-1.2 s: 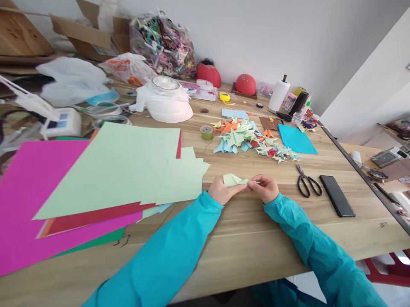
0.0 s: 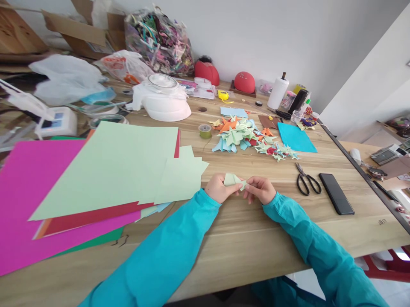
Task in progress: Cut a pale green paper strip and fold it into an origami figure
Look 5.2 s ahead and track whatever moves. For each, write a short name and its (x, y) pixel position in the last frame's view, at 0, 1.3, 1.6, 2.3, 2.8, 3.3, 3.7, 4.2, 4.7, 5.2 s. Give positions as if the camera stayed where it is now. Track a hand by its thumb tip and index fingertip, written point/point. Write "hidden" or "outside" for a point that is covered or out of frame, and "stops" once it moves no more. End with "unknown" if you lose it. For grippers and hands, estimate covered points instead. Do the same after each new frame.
folded pale green paper: (234, 181) (236, 186) (240, 185) (238, 191) (240, 188) (238, 190) (238, 191) (239, 187) (234, 196) (236, 199)
left hand: (245, 186)/(244, 183) (248, 190)/(246, 187) (239, 191)/(249, 182) (247, 197)/(245, 192) (240, 189)/(242, 190) (239, 190)/(240, 193) (240, 191)/(239, 195) (243, 189)/(246, 185) (248, 187)/(249, 184) (252, 185)/(249, 190)
right hand: (245, 187)/(245, 187) (250, 187)/(251, 186) (254, 185)/(254, 185) (249, 195)/(243, 200) (244, 192)/(240, 188) (245, 191)/(240, 191) (244, 192)/(240, 194) (246, 188)/(242, 187) (249, 186)/(249, 185) (249, 187)/(249, 186)

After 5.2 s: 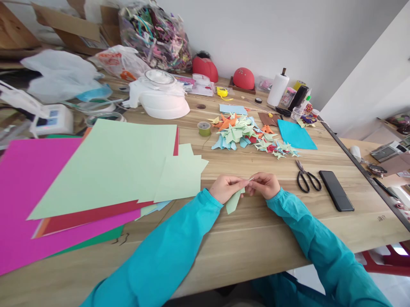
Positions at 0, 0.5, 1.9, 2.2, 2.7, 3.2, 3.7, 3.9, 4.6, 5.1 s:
folded pale green paper: (236, 197) (235, 197) (242, 181) stops
left hand: (252, 183)/(250, 188) (251, 183)/(248, 191) (240, 186)/(240, 189) (239, 187)/(239, 189) (240, 187)/(239, 189) (241, 186)/(239, 188) (241, 186)/(239, 190) (241, 186)/(240, 188) (243, 185)/(242, 188) (242, 187)/(241, 191)

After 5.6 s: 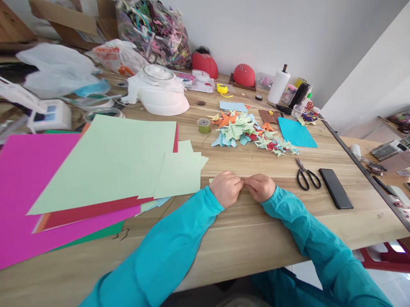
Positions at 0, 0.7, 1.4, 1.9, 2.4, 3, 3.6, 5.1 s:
left hand: (241, 185)/(240, 188) (240, 182)/(240, 182) (243, 183)/(242, 181) (241, 183)/(240, 184) (242, 183)/(242, 180) (242, 183)/(243, 181) (240, 181)/(241, 181) (242, 186)/(244, 183)

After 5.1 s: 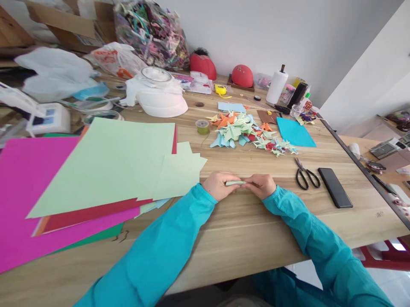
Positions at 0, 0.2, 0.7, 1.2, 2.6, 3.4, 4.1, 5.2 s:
left hand: (241, 186)/(243, 183) (241, 186)/(242, 185) (242, 188)/(243, 184) (241, 186)/(240, 189) (244, 181)/(241, 183) (242, 179)/(242, 181) (243, 182)/(244, 186) (241, 176)/(234, 178)

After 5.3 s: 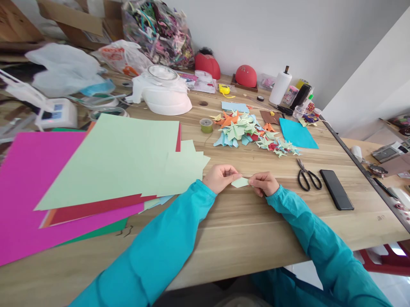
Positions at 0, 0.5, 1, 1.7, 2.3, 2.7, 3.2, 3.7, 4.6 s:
left hand: (244, 175)/(238, 178) (247, 180)/(248, 177) (250, 187)/(249, 178) (248, 182)/(246, 184) (246, 175)/(249, 177) (248, 180)/(248, 173) (248, 181)/(248, 171) (248, 181)/(250, 176) (238, 180)/(243, 169)
right hand: (248, 181)/(248, 186) (248, 181)/(250, 186) (247, 180)/(249, 185) (246, 184)/(247, 187) (247, 182)/(248, 187) (249, 179)/(250, 184) (250, 178)/(252, 182) (247, 183)/(249, 186) (253, 177)/(254, 180)

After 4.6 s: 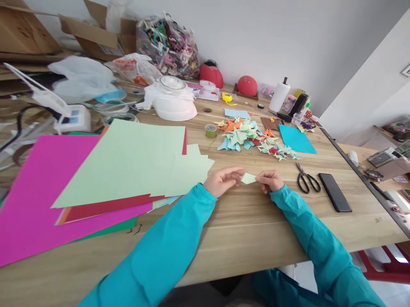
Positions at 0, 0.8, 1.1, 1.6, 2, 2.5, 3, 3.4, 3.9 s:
left hand: (241, 181)/(246, 171) (247, 183)/(248, 175) (245, 186)/(247, 175) (245, 184)/(245, 180) stops
right hand: (256, 179)/(256, 182) (250, 173)/(245, 169) (249, 176)/(246, 172) (246, 182)/(249, 180) (246, 180)/(248, 179) (245, 180)/(246, 179) (244, 182)/(245, 179) (244, 181)/(245, 179) (246, 179)/(245, 177)

